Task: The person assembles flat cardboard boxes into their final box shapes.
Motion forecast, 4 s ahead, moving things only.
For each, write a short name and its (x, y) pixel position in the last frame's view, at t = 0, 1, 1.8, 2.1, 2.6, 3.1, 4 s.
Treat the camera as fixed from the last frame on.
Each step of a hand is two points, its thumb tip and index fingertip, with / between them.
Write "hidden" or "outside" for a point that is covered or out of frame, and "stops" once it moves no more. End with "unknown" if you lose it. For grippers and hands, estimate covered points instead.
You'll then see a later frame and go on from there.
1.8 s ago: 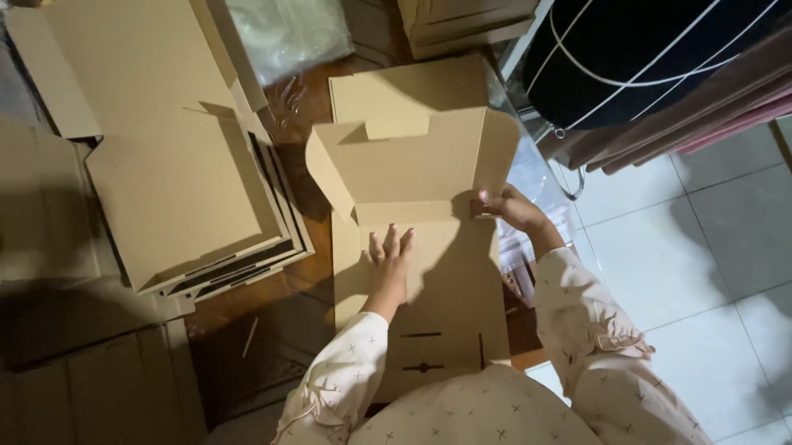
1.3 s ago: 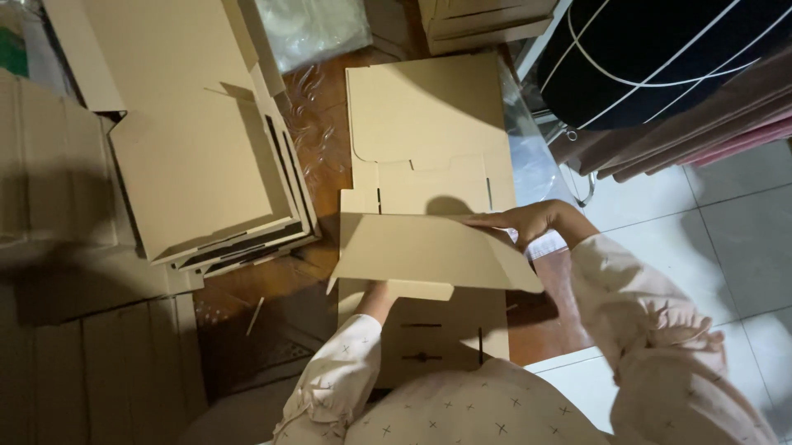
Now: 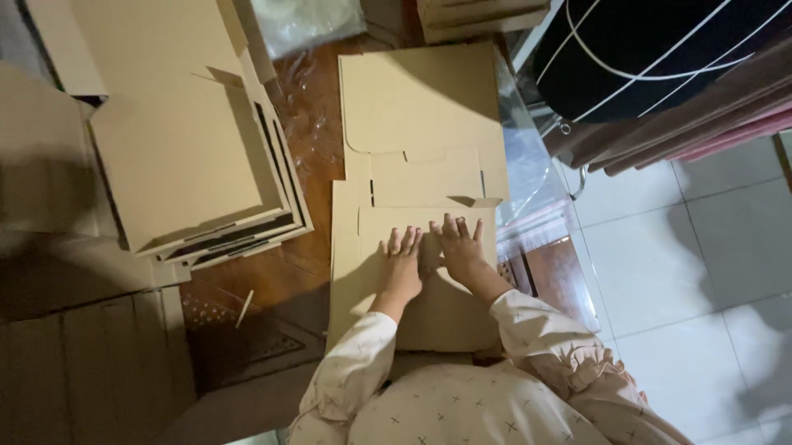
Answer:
brown cardboard mailer box: (415, 274) (417, 272) (415, 274) (404, 265) (411, 214) stops
left hand: (417, 273)/(418, 229) (391, 250)/(377, 212) (342, 287)/(311, 264) (321, 250)/(293, 237) (370, 288)/(319, 266) (379, 299)/(359, 266) (388, 320)/(397, 282)
right hand: (440, 261)/(434, 221) (445, 260)/(439, 220) (424, 317)/(398, 289) (432, 186)/(423, 165) (380, 236)/(379, 198) (377, 240)/(372, 199) (378, 261)/(371, 202)

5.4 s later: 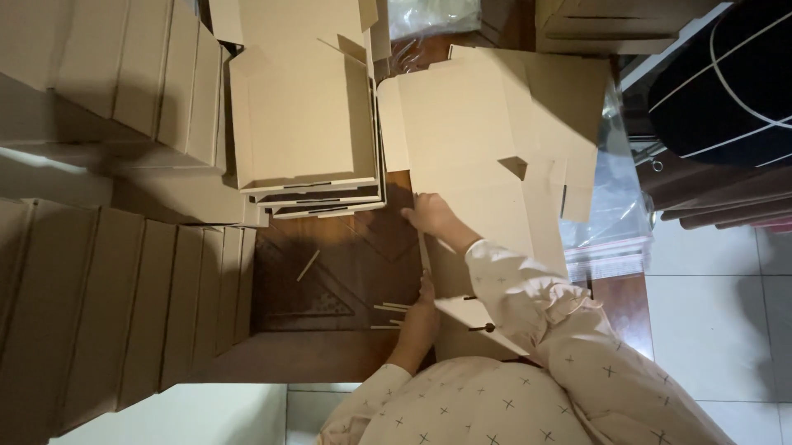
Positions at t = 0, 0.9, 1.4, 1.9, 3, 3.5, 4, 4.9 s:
brown cardboard mailer box: (473, 198) (485, 190) (485, 200) (485, 194) (491, 193) (501, 196) (485, 193) (487, 194)
left hand: (429, 307)/(424, 271) (415, 284)/(416, 261) (408, 281)/(412, 265) (430, 288)/(426, 269) (429, 293)/(442, 274) (448, 287)/(446, 270) (433, 291)/(430, 286) (432, 329)/(445, 299)
right hand: (402, 218)/(424, 218) (437, 331)/(423, 303) (415, 338)/(427, 295) (426, 271)/(442, 259) (578, 319)/(579, 285) (547, 289)/(544, 276) (532, 305)/(522, 295) (550, 325)/(527, 301)

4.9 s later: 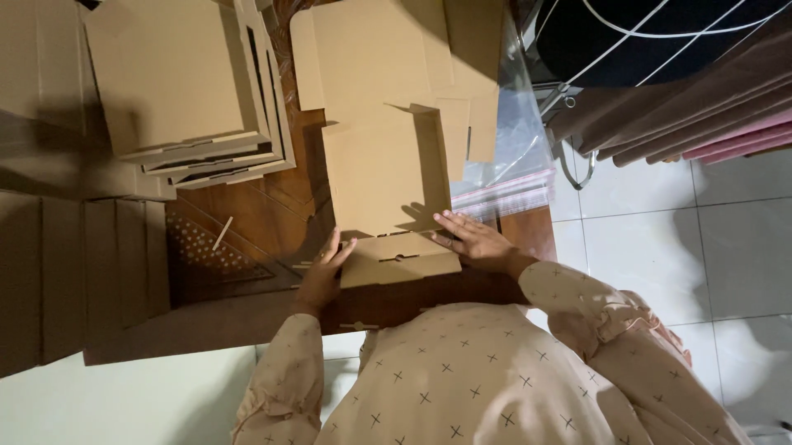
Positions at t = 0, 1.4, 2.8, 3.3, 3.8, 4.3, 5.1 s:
brown cardboard mailer box: (381, 126) (377, 110) (394, 154) (379, 145) (393, 156) (396, 198) (400, 207)
left hand: (347, 273)/(355, 239) (366, 227)/(369, 218) (343, 154)/(344, 151) (338, 154)/(323, 135) (350, 168)/(340, 165) (317, 172)/(326, 165) (345, 180)/(330, 162)
right hand: (461, 251)/(435, 230) (452, 227)/(439, 210) (459, 156)/(450, 156) (450, 148)/(455, 122) (452, 150)/(475, 122) (460, 152)/(458, 147) (442, 183)/(444, 181)

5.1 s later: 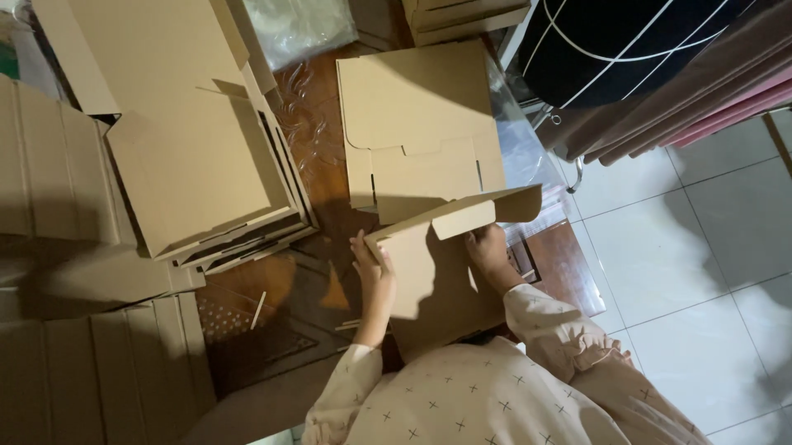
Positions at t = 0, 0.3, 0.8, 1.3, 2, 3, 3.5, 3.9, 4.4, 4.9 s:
brown cardboard mailer box: (439, 266) (438, 270) (451, 282) (464, 286) (424, 239) (173, 116) (156, 89) (143, 113) stops
flat brown cardboard box blank: (421, 126) (421, 126) (421, 126) (421, 126) (421, 126) (421, 126) (421, 126) (421, 126) (421, 126) (395, 138)
left hand: (380, 250)/(361, 233) (384, 260)/(363, 242) (387, 270)/(374, 252) (389, 284)/(390, 266) (378, 293)/(376, 297) (144, 213)/(144, 198) (130, 221)/(124, 208) (190, 225)/(114, 244) (343, 263)/(320, 246) (427, 304)/(386, 261)
right hand: (468, 230)/(469, 228) (472, 228)/(470, 218) (471, 240)/(471, 226) (486, 269)/(487, 224) (467, 245)/(473, 192) (222, 24)/(236, 17) (207, 17)/(246, 24) (272, 208)/(255, 164) (369, 226)/(359, 198) (441, 213)/(445, 182)

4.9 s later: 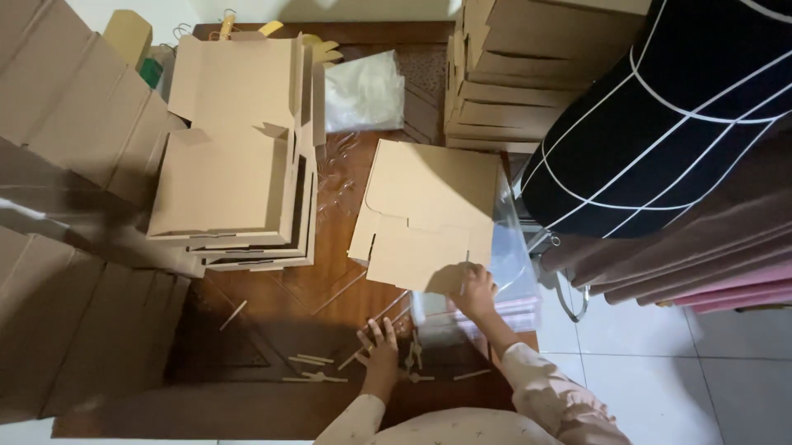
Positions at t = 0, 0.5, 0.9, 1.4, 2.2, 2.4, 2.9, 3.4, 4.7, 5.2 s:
flat brown cardboard box blank: (428, 213) (437, 211) (426, 212) (430, 216) (424, 261) (429, 268) (437, 270) stops
left hand: (410, 376)/(386, 319) (397, 365)/(392, 316) (396, 365)/(395, 309) (420, 366)/(403, 311) (385, 327)/(383, 311) (374, 334)/(366, 320) (394, 327)/(382, 317) (412, 347)/(410, 317) (406, 347)/(410, 316) (405, 351)/(413, 318)
right hand: (450, 292)/(462, 264) (437, 293)/(463, 247) (444, 280)/(467, 243) (430, 293)/(426, 267) (457, 318)/(457, 314) (462, 321)/(462, 319) (454, 324)/(457, 322) (448, 344)/(444, 319) (514, 352)/(504, 335) (495, 307)/(501, 308)

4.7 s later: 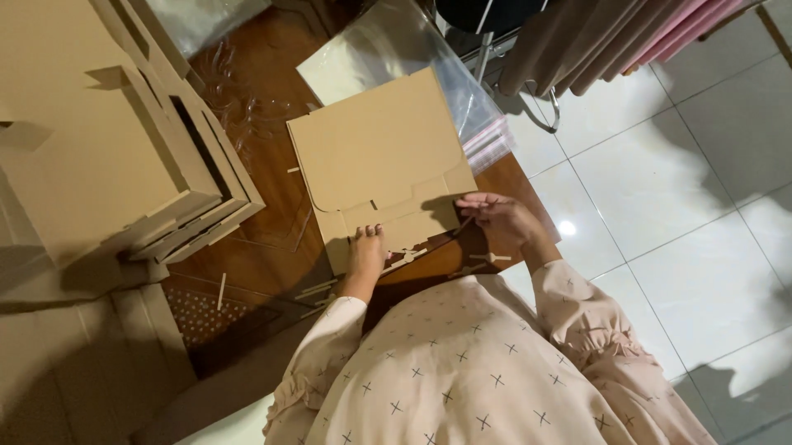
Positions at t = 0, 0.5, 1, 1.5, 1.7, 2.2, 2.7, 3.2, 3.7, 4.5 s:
flat brown cardboard box blank: (381, 167) (378, 167) (380, 168) (373, 180) (374, 181) (370, 182) (371, 185) (374, 185) (381, 188) (360, 170)
left hand: (388, 255)/(378, 225) (388, 259)/(380, 226) (341, 279)/(335, 250) (341, 284)/(338, 259) (343, 295)/(341, 265) (331, 253)/(327, 252) (331, 246)/(275, 228) (346, 268)/(331, 235) (372, 282)/(360, 242) (356, 245)/(335, 226)
right hand: (483, 210)/(468, 199) (452, 176)/(458, 174) (434, 191)/(439, 165) (381, 257)/(380, 252) (387, 254)/(388, 248) (384, 260)/(376, 236) (400, 264)/(399, 263) (450, 237)/(430, 223) (479, 218)/(440, 208) (407, 198)/(393, 174)

